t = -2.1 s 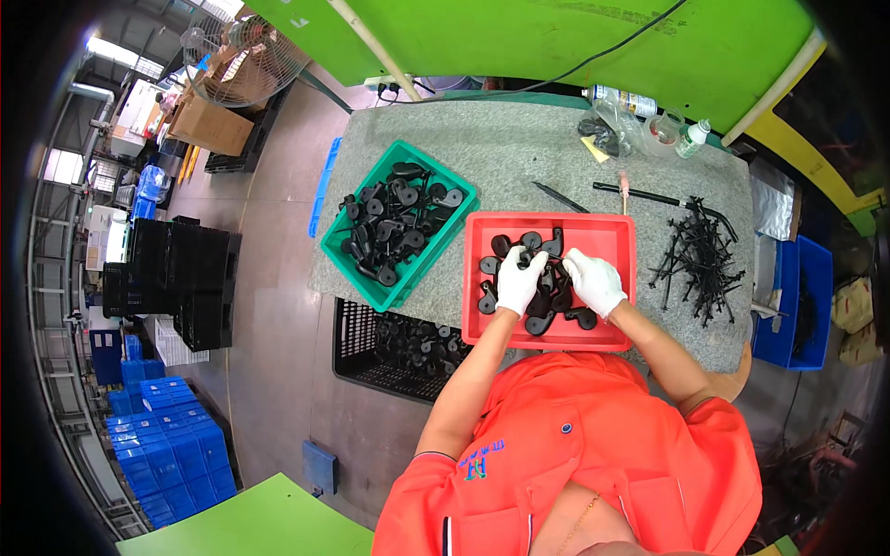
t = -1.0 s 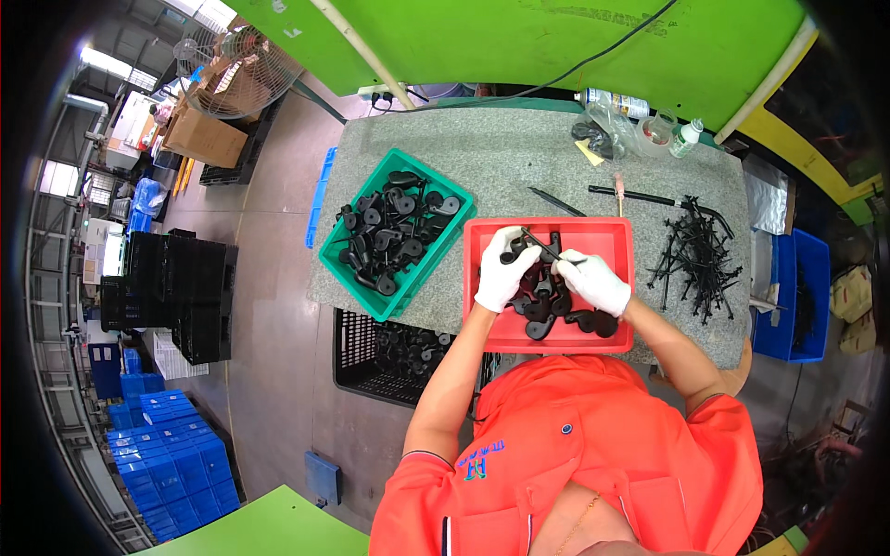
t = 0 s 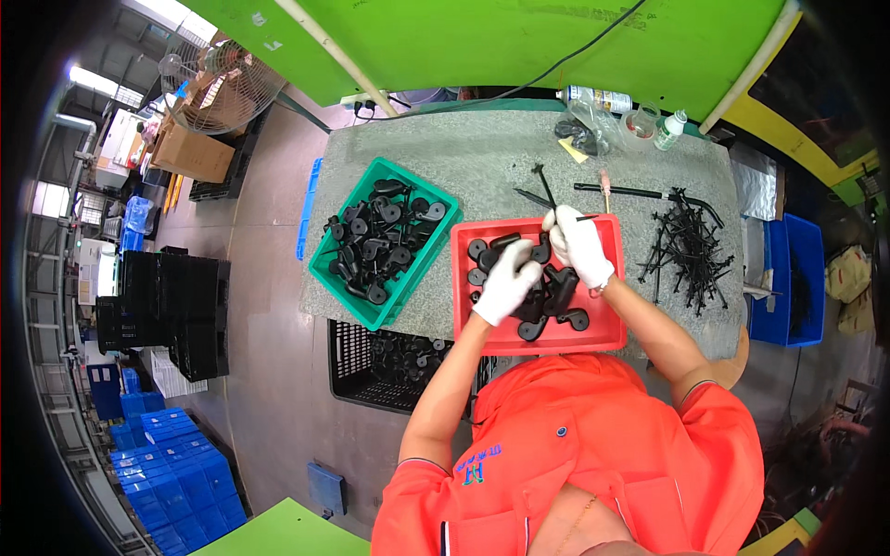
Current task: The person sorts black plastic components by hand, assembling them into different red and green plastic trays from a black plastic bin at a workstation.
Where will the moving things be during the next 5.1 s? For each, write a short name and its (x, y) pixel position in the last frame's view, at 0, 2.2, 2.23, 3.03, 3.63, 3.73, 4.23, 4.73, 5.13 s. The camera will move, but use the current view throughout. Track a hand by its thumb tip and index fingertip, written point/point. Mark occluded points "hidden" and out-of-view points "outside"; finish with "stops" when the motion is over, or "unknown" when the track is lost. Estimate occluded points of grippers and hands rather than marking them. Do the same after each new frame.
black plastic runner with molded parts: hidden (416, 207) (416, 205) (475, 226) (537, 255) (543, 257) (540, 261) (562, 214) (637, 199)
left hand: (540, 268)/(530, 246) (472, 320)/(467, 313) (470, 319)/(465, 311) (462, 239)/(432, 220) (522, 250)/(527, 254) (522, 253)/(529, 257) (527, 265)/(520, 265) (565, 297)/(554, 268) (544, 291)/(536, 286)
right hand: (563, 207)/(551, 228) (412, 220)/(425, 219) (411, 217)/(423, 220) (506, 248)/(520, 255) (562, 269)/(571, 283) (569, 270)/(577, 286) (560, 277)/(563, 291) (573, 243)/(571, 263) (632, 237)/(633, 240)

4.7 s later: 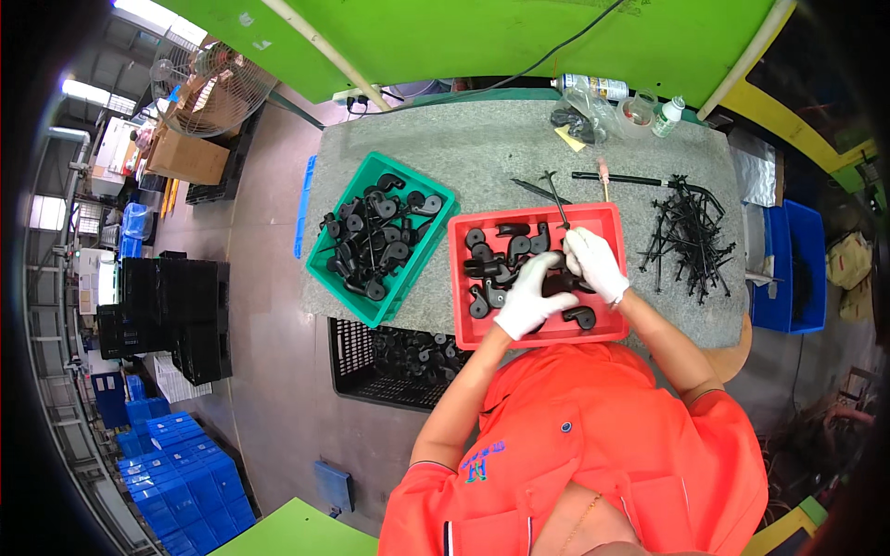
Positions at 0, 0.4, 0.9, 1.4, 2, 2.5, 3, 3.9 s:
black plastic runner with molded parts: (559, 204) (635, 187) hidden hidden hidden hidden hidden hidden
black plastic runner with molded parts: hidden hidden hidden hidden (373, 197) (378, 233) (505, 261) (554, 203)
left hand: (565, 288)/(552, 259) (543, 283)/(535, 278) (292, 272)/(230, 240) outside (385, 345)/(376, 336) (367, 254)/(320, 227) (487, 268)/(472, 252) (590, 306)/(578, 271)
right hand: (571, 233)/(570, 253) (631, 225)/(632, 229) (711, 225)/(719, 220) (428, 221)/(432, 219) (377, 219)/(386, 226) (407, 235)/(417, 233) (530, 269)/(539, 265) (564, 239)/(565, 242)

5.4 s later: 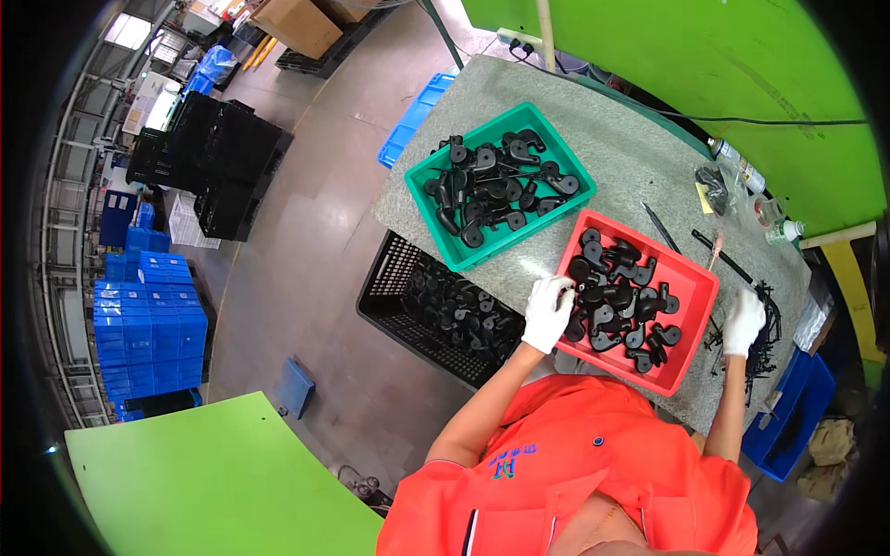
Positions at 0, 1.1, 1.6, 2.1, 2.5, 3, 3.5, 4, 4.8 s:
black plastic runner with molded parts: hidden (515, 162) (599, 285) (695, 288) (723, 264) (721, 308) hidden hidden hidden
black plastic runner with molded parts: hidden hidden hidden hidden hidden hidden hidden (527, 176) (562, 243)
left hand: (570, 292)/(569, 284) (511, 242)/(459, 216) (595, 294)/(582, 272) (622, 306)/(616, 255) (669, 320)/(665, 285) (632, 322)/(639, 298) (631, 323)/(637, 291) (555, 316)/(550, 297) (574, 263)/(524, 192)
right hand: (740, 298)/(740, 292) (518, 166)/(525, 161) (613, 288)/(615, 289) (697, 293)/(684, 299) (716, 273)/(698, 276) (720, 318)/(718, 313) (765, 297)/(770, 289) (537, 179)/(541, 173) (597, 241)/(587, 245)

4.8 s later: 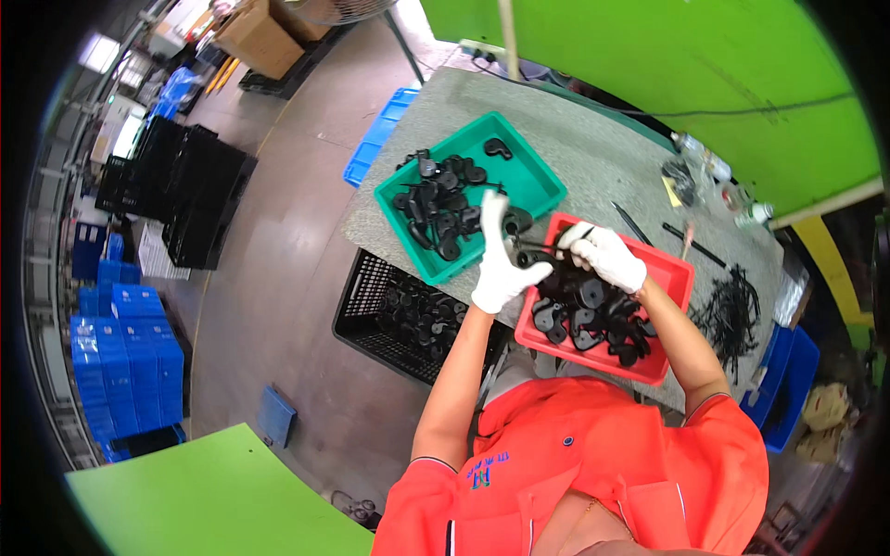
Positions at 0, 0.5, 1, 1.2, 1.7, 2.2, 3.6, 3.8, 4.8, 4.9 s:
black plastic runner with molded parts: (540, 247) (617, 286) (657, 258) (640, 259) (635, 248) (655, 237) hidden hidden hidden hidden
left hand: (553, 265)/(499, 200) (584, 292)/(579, 276) (628, 304)/(610, 257) (646, 306)/(650, 272) (652, 312)/(641, 270) (646, 316)/(643, 303) (621, 308)/(613, 285) (584, 313)/(576, 299) (492, 311)/(484, 304) (487, 302)/(480, 294)
right hand: (574, 242)/(564, 247) (639, 299)/(639, 297) (672, 268)/(663, 273) (661, 261)/(649, 269) (655, 250)/(637, 258) (668, 265)/(666, 273) (681, 231)/(673, 221) (504, 200)/(499, 194) (452, 182)/(460, 183) (462, 178)/(469, 180)

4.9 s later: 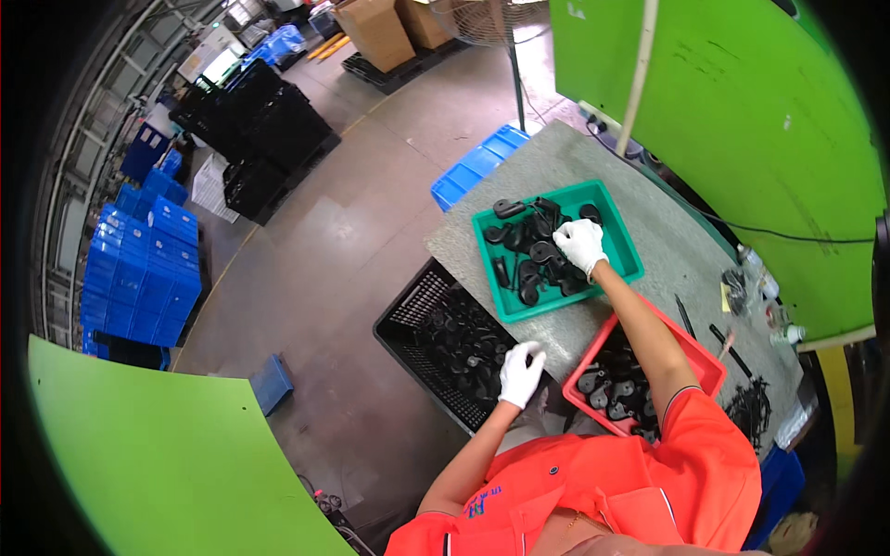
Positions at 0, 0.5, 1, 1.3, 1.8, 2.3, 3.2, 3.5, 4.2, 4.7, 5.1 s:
black plastic runner with molded parts: (545, 217) (605, 290) (654, 350) (657, 353) (680, 370) (664, 327) (706, 324) hidden hidden hidden hidden
left hand: (541, 355)/(536, 346) (581, 309)/(559, 244) (656, 360)/(649, 343) (654, 364)/(649, 345) (631, 364)/(628, 337) (665, 364)/(666, 356) (662, 391)/(664, 378) (647, 396)/(646, 384) (646, 405)/(648, 369) (615, 404)/(614, 376) (535, 348)/(518, 330)
right hand: (556, 236)/(560, 240) (628, 308)/(629, 314) (662, 368)/(661, 363) (668, 367)/(666, 368) (687, 372)/(683, 376) (670, 345)/(664, 346) (705, 332)/(696, 335) (720, 351)/(716, 348) (763, 429)/(773, 426) (554, 263)/(558, 260) (550, 259)/(549, 255)

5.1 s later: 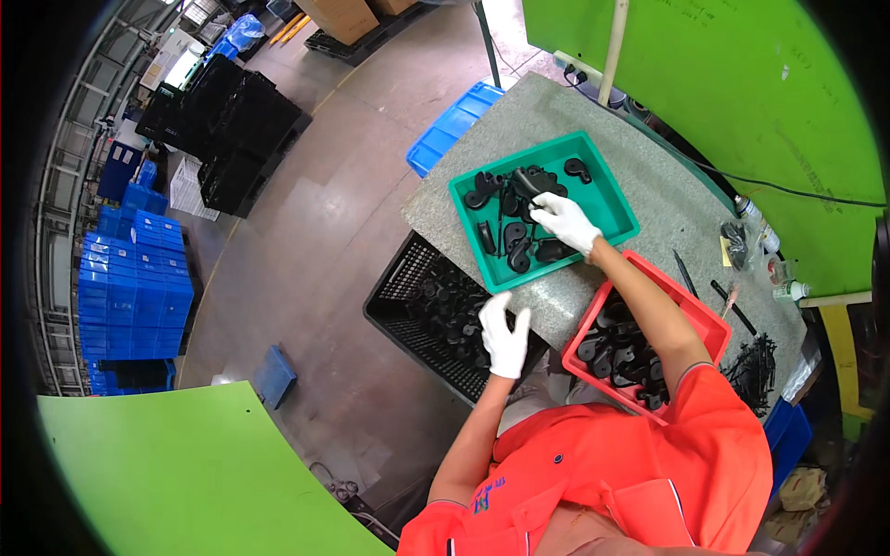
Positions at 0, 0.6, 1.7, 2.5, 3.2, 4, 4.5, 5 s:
black plastic runner with molded parts: (530, 197) (654, 325) (662, 330) (666, 315) (674, 326) (718, 289) hidden hidden
left hand: (527, 311)/(507, 294) (652, 335)/(653, 305) (660, 325)/(650, 310) (658, 309)/(651, 295) (673, 308)/(661, 311) (694, 373)/(685, 370) (653, 348)/(650, 324) (651, 347)/(653, 325)
right hand: (533, 215)/(533, 211) (667, 343)/(655, 346) (668, 347)/(664, 355) (672, 343)/(671, 353) (677, 339)/(682, 345) (696, 317)/(695, 316) (736, 365)/(737, 373) (778, 361)/(774, 355)

